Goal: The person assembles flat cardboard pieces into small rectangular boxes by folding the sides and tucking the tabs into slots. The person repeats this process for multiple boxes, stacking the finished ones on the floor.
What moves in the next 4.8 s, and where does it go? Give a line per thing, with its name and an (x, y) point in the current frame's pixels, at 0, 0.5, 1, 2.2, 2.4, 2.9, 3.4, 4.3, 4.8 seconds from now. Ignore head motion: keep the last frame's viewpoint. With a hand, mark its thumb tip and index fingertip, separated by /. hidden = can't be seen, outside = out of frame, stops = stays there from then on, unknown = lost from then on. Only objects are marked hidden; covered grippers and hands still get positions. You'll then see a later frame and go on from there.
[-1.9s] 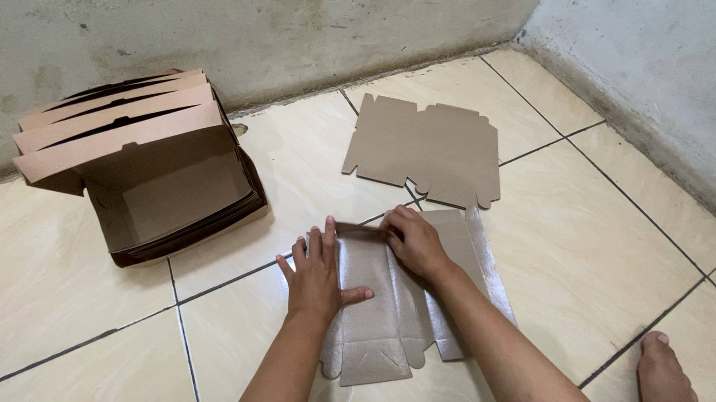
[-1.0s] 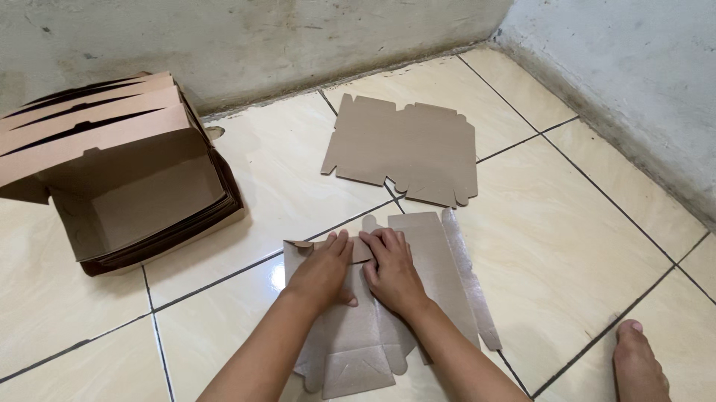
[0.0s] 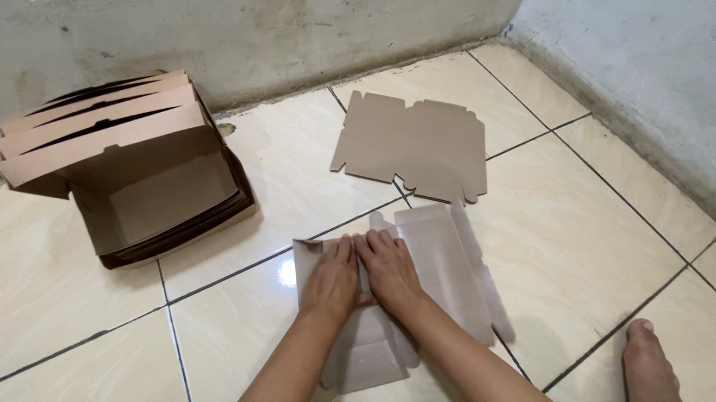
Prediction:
brown cardboard box blank with glossy inside: (396, 297) (398, 292) (393, 296) (378, 297) (364, 304) (356, 307) (355, 311) (332, 315) (327, 313)
left hand: (372, 306)/(350, 238) (376, 312)/(345, 245) (388, 312)/(354, 245) (366, 312)/(359, 239) (366, 282)/(352, 244) (367, 255)/(384, 227) (386, 271)/(381, 251) (379, 261)/(396, 234) (385, 274)/(395, 236)
right hand: (364, 267)/(355, 239) (359, 267)/(349, 241) (381, 219)/(373, 215) (413, 239)/(406, 214) (405, 246)/(404, 222) (396, 248)/(392, 234) (425, 257)/(413, 237) (405, 231)/(402, 221) (415, 253)/(410, 245)

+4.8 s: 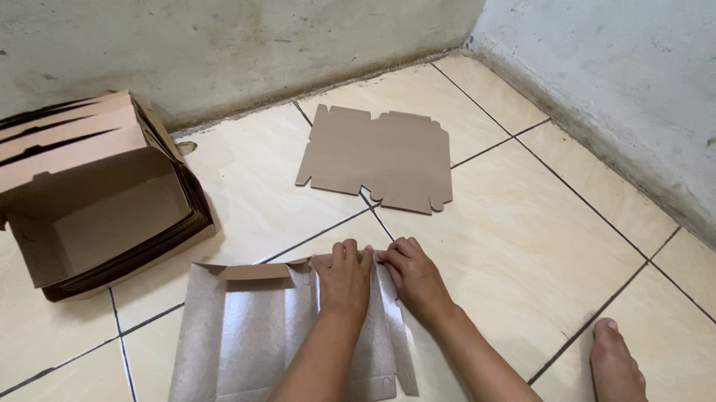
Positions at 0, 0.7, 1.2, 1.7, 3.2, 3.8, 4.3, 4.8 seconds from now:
brown cardboard box blank with glossy inside: (300, 331) (307, 341) (400, 336) (414, 291) (417, 291) (412, 295) (386, 301) (364, 304)
left hand: (358, 286)/(368, 247) (363, 277)/(329, 255) (304, 276)/(299, 271) (323, 288)/(324, 266) (337, 273)/(339, 234) (346, 274)/(352, 237) (334, 280)/(348, 244) (337, 276)/(347, 246)
right hand: (386, 264)/(381, 256) (381, 271)/(383, 244) (370, 270)/(355, 261) (333, 227)/(327, 227) (363, 260)/(357, 254) (364, 264)/(364, 243) (394, 258)/(396, 236) (373, 260)/(380, 242)

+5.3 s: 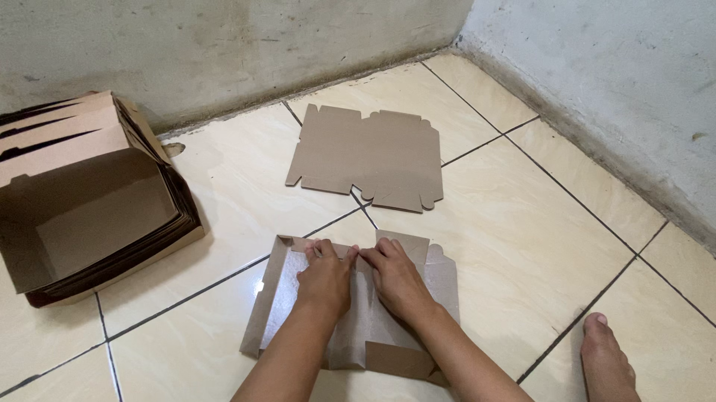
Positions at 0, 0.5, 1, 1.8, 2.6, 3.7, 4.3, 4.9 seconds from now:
brown cardboard box blank with glossy inside: (355, 305) (352, 303) (346, 303) (339, 300) (335, 300) (334, 298) (334, 281) (325, 164)
left hand: (338, 285)/(355, 246) (364, 285)/(350, 244) (359, 280)/(344, 240) (357, 282)/(364, 245) (353, 280)/(361, 249) (353, 280)/(361, 249) (350, 235)/(376, 258) (385, 201)/(391, 216)
right hand: (374, 264)/(362, 251) (387, 266)/(392, 232) (395, 257)/(392, 255) (388, 270)/(375, 245) (425, 261)/(425, 243) (467, 284)/(448, 263) (411, 202)/(416, 196) (434, 256)/(426, 226)

